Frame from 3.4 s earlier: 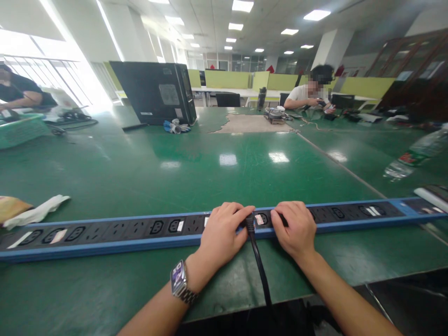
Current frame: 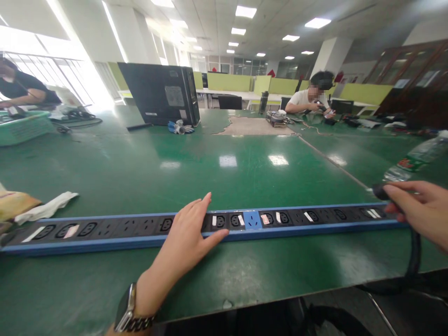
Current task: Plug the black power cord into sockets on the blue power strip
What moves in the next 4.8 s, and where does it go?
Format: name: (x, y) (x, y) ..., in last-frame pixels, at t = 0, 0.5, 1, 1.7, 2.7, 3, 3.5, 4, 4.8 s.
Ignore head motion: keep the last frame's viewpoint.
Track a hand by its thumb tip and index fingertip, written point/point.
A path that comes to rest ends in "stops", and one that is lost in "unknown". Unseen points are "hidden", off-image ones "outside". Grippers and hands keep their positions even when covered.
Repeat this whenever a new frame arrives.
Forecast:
black power cord with plug: (382, 192) (205, 220) (189, 230) (200, 225) (253, 217) (254, 218) (253, 217) (309, 214) (346, 204)
left hand: (225, 230)/(216, 196) (203, 234)/(200, 206) (197, 235)/(199, 208) (207, 231)/(214, 208) (261, 219)/(260, 206) (255, 226)/(256, 202) (248, 227)/(250, 198) (260, 232)/(252, 198) (260, 232)/(254, 200)
right hand: (380, 193)/(380, 191) (200, 210)/(205, 212) (243, 195)/(245, 199) (301, 213)/(300, 208) (301, 212)/(299, 208) (300, 212)/(299, 209) (249, 219)/(251, 208) (313, 214)/(307, 207) (346, 209)/(347, 202)

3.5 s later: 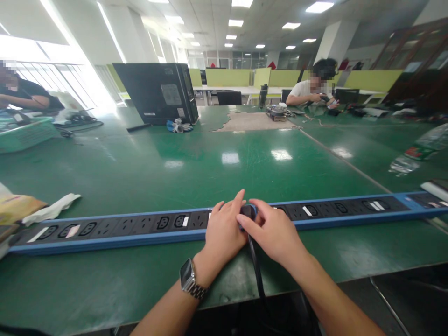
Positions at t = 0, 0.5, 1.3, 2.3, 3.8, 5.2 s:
black power cord with plug: (249, 214) (307, 209) (345, 197) hidden (281, 181) (193, 218)
left hand: (244, 223)/(246, 194) (256, 229)/(247, 194) (256, 228)/(249, 196) (259, 228)/(253, 204) (287, 190)/(282, 175) (203, 221)/(201, 210)
right hand: (243, 216)/(247, 204) (310, 209)/(305, 201) (346, 203)/(348, 195) unknown

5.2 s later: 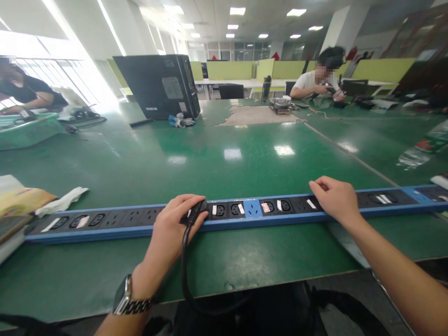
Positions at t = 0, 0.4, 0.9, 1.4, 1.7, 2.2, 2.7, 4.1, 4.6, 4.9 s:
black power cord with plug: (197, 209) (191, 213) (201, 215) (236, 203) (251, 204) (249, 207) (256, 209) (366, 183) (371, 197) (374, 185)
left hand: (207, 212)/(204, 202) (205, 216)/(202, 202) (208, 215)/(204, 203) (239, 207)/(235, 193) (256, 210)/(255, 199) (254, 209)/(251, 200) (255, 212)/(257, 205) (250, 204)/(247, 199) stops
right hand: (312, 183)/(313, 190) (312, 183)/(314, 189) (312, 183)/(314, 189) (312, 183)/(314, 190) (311, 182)/(313, 189) (311, 183)/(313, 190) (312, 183)/(313, 190) (363, 180)/(364, 180) (363, 197)/(368, 195) (365, 186)/(371, 184)

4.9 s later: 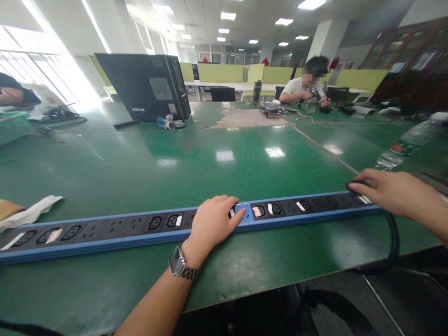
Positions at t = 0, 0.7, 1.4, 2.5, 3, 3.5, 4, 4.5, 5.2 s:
black power cord with plug: (358, 188) (294, 203) (176, 215) (246, 214) (240, 210) (247, 211) (302, 194) (297, 204) (349, 198)
left hand: (244, 209)/(238, 205) (243, 208)/(238, 205) (195, 213)/(192, 201) (259, 210)/(256, 205) (247, 216)/(250, 203) (252, 215)/(254, 204) (300, 205)/(296, 155) (249, 214)/(244, 199) (249, 212)/(245, 202)
right hand: (351, 188)/(356, 186) (288, 202)/(294, 201) (270, 186)/(272, 180) (298, 193)/(297, 193) (299, 192)/(298, 194) (299, 193)/(298, 195) (295, 193)/(291, 191) (286, 202)/(294, 207) (341, 191)/(347, 195)

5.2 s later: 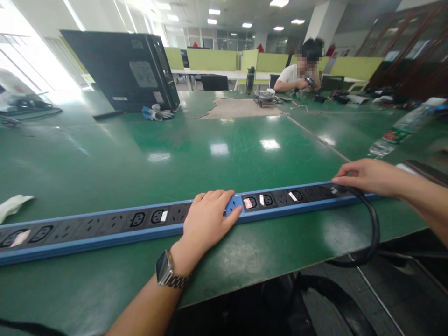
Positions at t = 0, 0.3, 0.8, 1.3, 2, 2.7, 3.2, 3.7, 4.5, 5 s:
black power cord with plug: (339, 189) (345, 187) (354, 156) (148, 209) (172, 221) (237, 206) (233, 207) (236, 207) (289, 196) (297, 179)
left hand: (238, 208)/(235, 197) (238, 207)/(234, 196) (257, 214)/(246, 182) (168, 209)/(164, 191) (175, 226)/(180, 205) (233, 212)/(236, 200) (226, 213)/(232, 204) (230, 212)/(235, 204) (233, 208)/(229, 196) (236, 225)/(233, 194)
right hand: (331, 182)/(337, 186) (335, 184)/(340, 185) (324, 164)/(331, 156) (256, 187)/(255, 179) (279, 189)/(278, 192) (279, 189)/(279, 191) (279, 190)/(279, 193) (279, 190)/(279, 193) (282, 191)/(282, 198) (295, 180)/(293, 179)

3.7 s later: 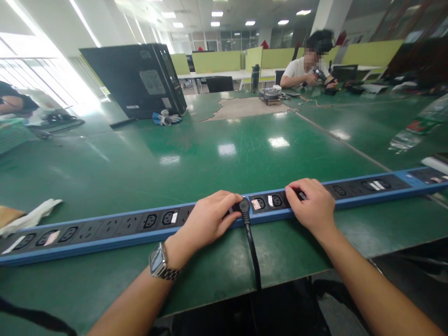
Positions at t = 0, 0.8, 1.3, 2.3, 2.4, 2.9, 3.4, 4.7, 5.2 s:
black power cord with plug: (244, 206) (301, 195) (309, 177) (332, 175) (300, 192) (299, 195) (257, 203) (185, 219) (181, 210)
left hand: (239, 212)/(243, 204) (241, 207)/(238, 195) (246, 225)/(242, 193) (245, 226)/(240, 191) (245, 226)/(240, 191) (245, 225)/(239, 191) (249, 223)/(237, 183) (195, 215)/(193, 203) (199, 216)/(197, 199)
right hand: (290, 188)/(289, 192) (292, 190)/(293, 196) (307, 178)/(305, 177) (322, 175)/(331, 174) (298, 187)/(303, 186) (292, 194)/(297, 193) (256, 197)/(263, 198) (283, 199)/(282, 198) (284, 197)/(281, 197)

